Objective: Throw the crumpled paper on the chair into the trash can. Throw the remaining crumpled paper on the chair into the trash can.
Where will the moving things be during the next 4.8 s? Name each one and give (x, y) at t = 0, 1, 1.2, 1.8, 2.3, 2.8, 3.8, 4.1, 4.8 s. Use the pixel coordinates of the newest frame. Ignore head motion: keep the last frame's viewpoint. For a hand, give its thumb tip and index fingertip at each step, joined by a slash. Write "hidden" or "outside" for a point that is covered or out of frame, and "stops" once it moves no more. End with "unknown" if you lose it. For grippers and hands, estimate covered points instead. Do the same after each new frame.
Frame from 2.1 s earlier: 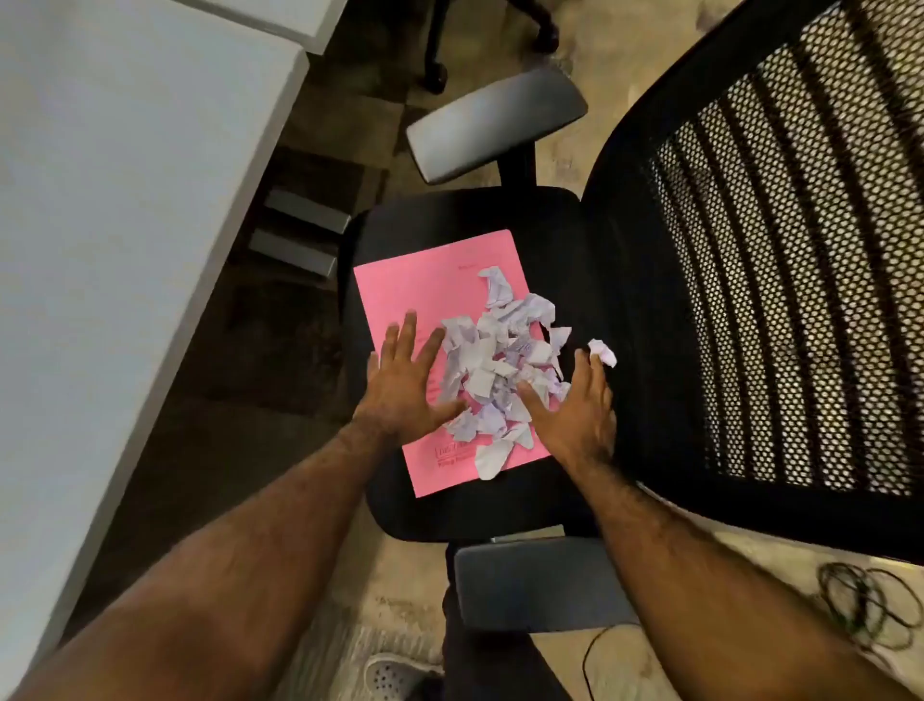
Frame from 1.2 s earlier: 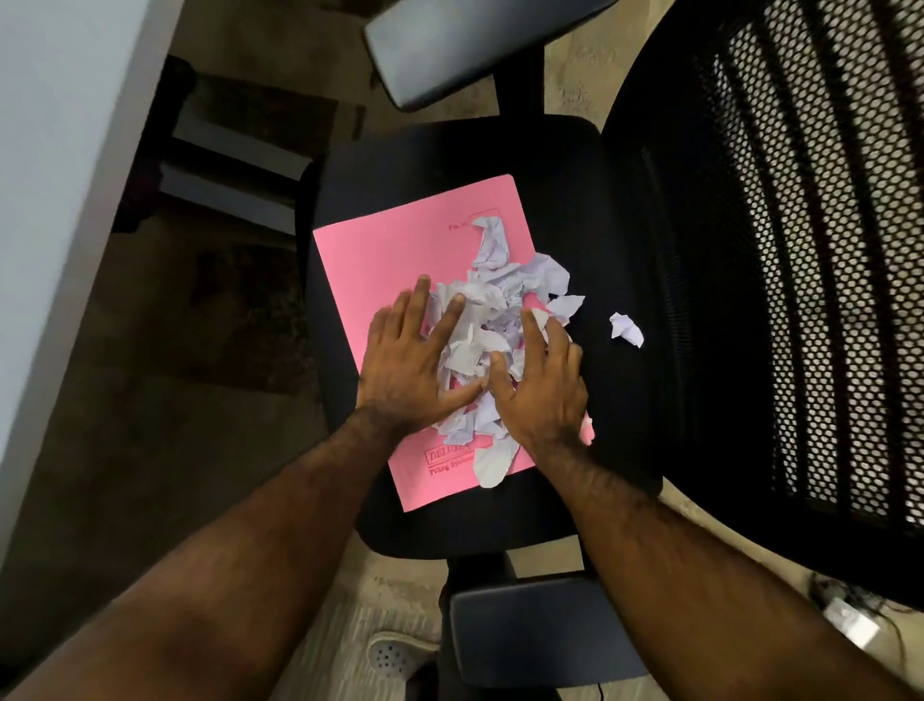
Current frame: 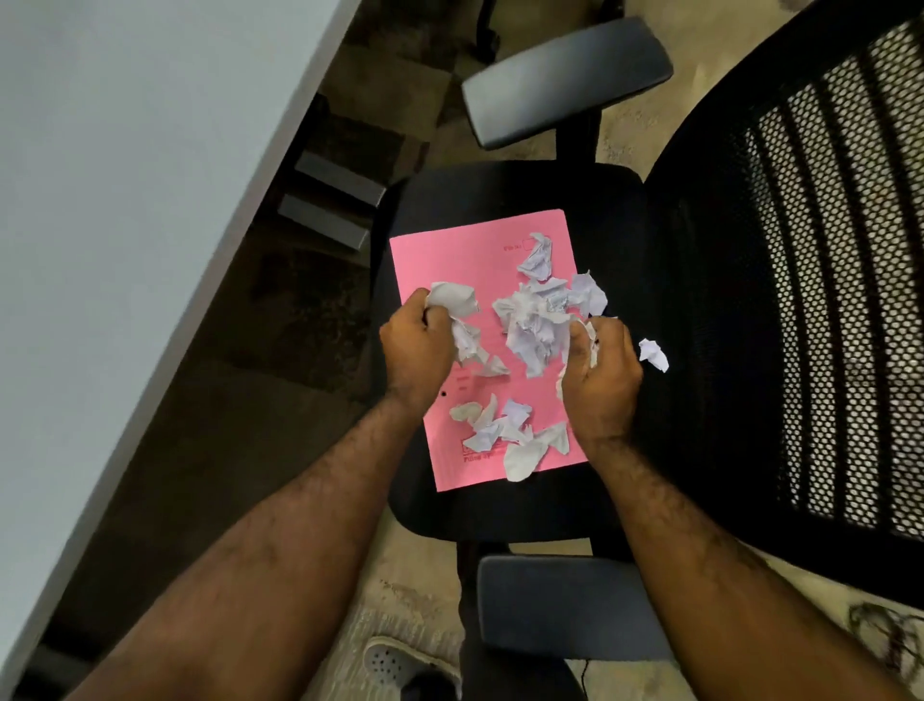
crumpled white paper: (461, 321) (198, 681) outside outside outside outside stops
crumpled white paper: (544, 341) (223, 641) outside outside outside outside stops
left hand: (430, 308)/(447, 311) outside outside outside outside outside outside outside (357, 633)/(321, 545)
right hand: (579, 325)/(580, 331) (152, 698)/(188, 670) outside outside outside outside outside outside (414, 603)/(456, 510)

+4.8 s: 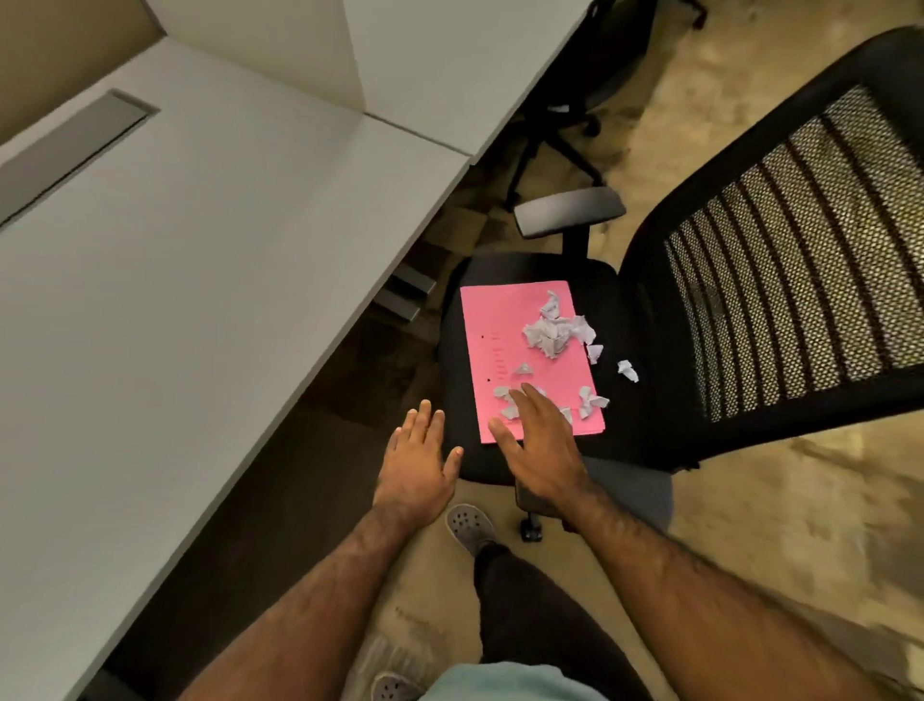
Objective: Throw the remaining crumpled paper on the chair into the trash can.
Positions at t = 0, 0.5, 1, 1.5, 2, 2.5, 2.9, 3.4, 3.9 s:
crumpled white paper scraps: (508, 402) (508, 402) (542, 414) (538, 398) (511, 360) (519, 356) (520, 358) (479, 361) (272, 564)
crumpled white paper wad: (549, 335) (549, 335) (549, 335) (549, 335) (549, 335) (542, 332) (551, 332) (519, 343) (315, 498)
left hand: (458, 444)/(437, 405) (509, 408)/(498, 368) (537, 422)/(541, 372) (527, 404)/(538, 381) (514, 364)/(510, 358) (526, 363)/(514, 353) (522, 355)/(514, 349) (471, 352)/(470, 363) (251, 567)/(262, 578)
right hand: (494, 419)/(513, 388) (572, 402)/(611, 386) (537, 429)/(562, 375) (563, 403)/(561, 388) (629, 348)/(627, 346) (530, 332)/(548, 324) (545, 333)/(556, 326) (510, 344)/(519, 332) (310, 510)/(307, 490)

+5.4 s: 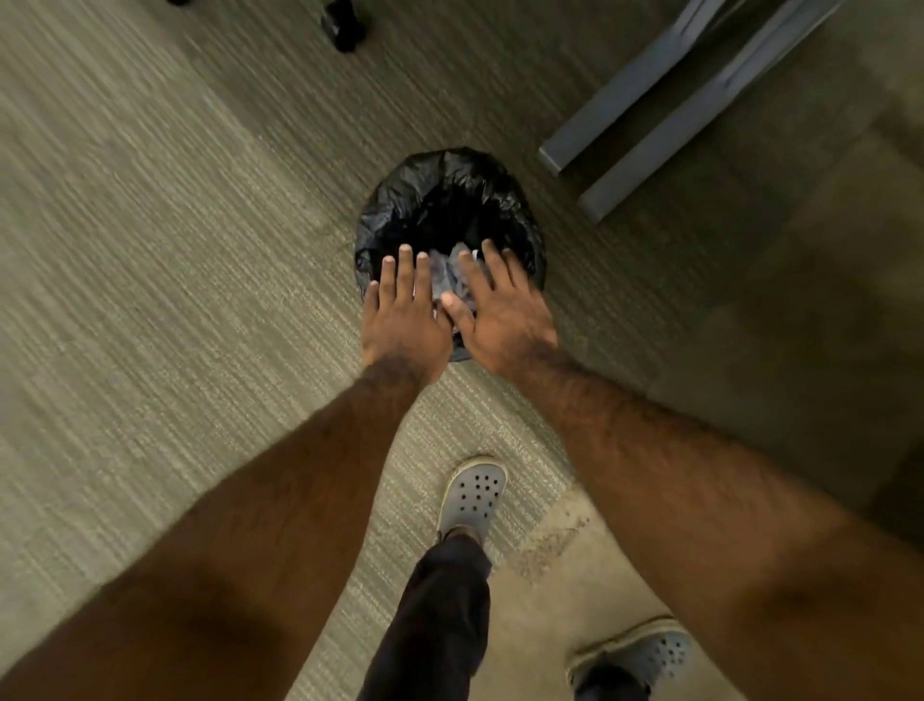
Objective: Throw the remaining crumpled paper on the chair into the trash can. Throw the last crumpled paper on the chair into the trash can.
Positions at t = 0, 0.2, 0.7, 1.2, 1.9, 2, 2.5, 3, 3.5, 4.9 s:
left hand: (439, 303)/(415, 253) (453, 318)/(422, 260) (758, 634)/(693, 465) unknown
right hand: (449, 293)/(470, 250) (466, 308)/(492, 262) outside/(919, 500) unknown

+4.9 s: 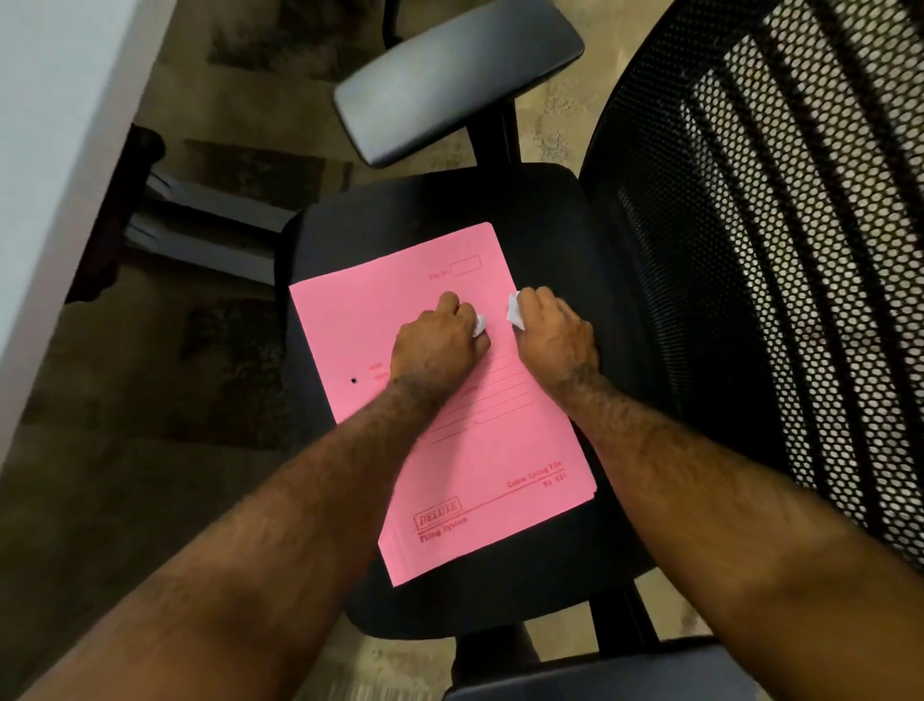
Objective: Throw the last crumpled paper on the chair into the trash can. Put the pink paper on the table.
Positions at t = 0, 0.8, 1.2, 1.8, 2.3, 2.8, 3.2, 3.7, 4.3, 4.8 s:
small crumpled paper scraps: (476, 324) outside outside outside hidden hidden hidden hidden hidden hidden
small white paper scraps: (517, 311) outside outside outside hidden hidden hidden hidden hidden hidden
left hand: (482, 326)/(461, 320) outside outside outside outside outside outside outside outside (349, 564)/(292, 491)
right hand: (510, 322)/(522, 306) outside outside outside outside outside outside outside outside (369, 516)/(409, 435)

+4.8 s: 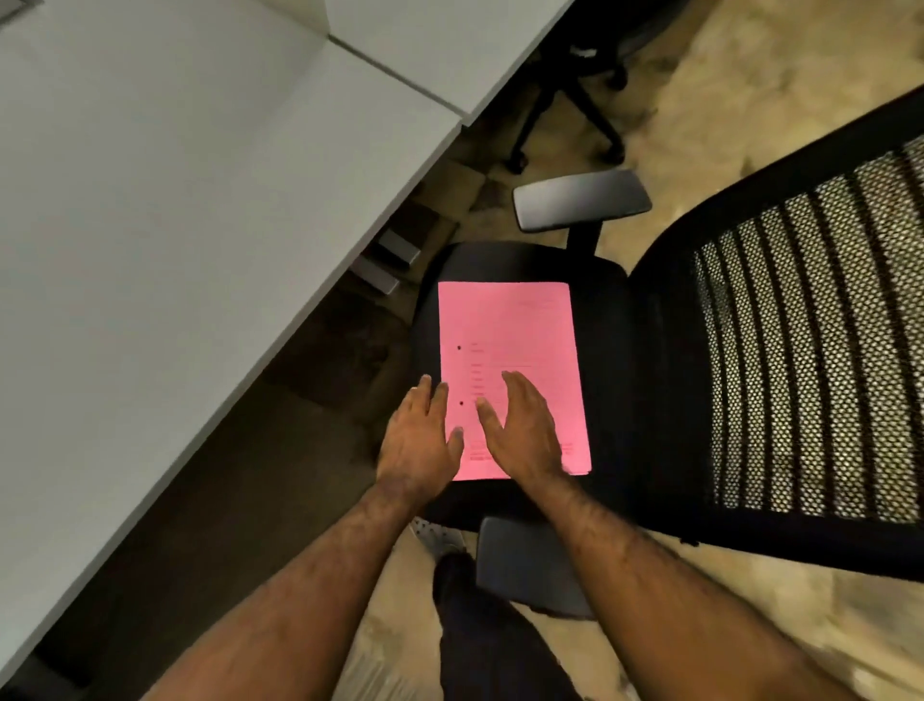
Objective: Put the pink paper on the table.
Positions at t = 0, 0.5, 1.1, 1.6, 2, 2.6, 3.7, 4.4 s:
pink paper folder: (511, 376) (509, 376) (523, 375) (451, 394) (196, 450) outside outside outside
left hand: (461, 422)/(439, 378) (465, 415)/(449, 395) (461, 379)/(466, 363) (344, 458)/(342, 430) (34, 571)/outside outside outside outside
right hand: (481, 399)/(507, 371) (542, 421)/(580, 412) (581, 418)/(597, 401) (541, 474)/(561, 419) (315, 524)/(324, 448) outside outside outside

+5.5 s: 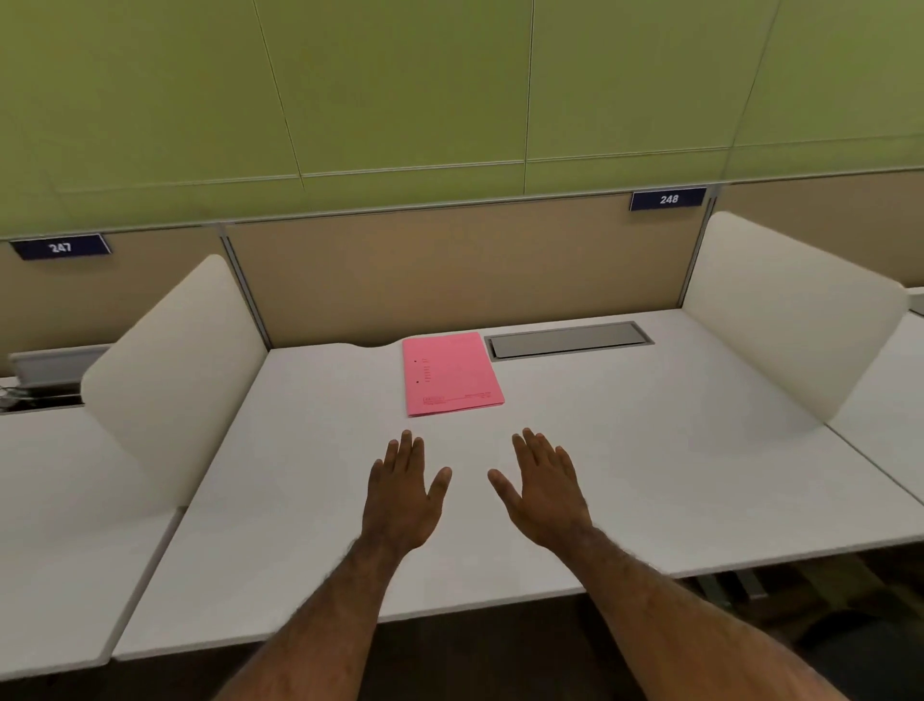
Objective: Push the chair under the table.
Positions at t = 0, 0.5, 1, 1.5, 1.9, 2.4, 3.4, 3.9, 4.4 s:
left hand: (445, 469)/(415, 434) (522, 585)/(463, 525) outside outside unknown
right hand: (494, 471)/(517, 433) (595, 594)/(601, 517) outside/(698, 696) outside unknown

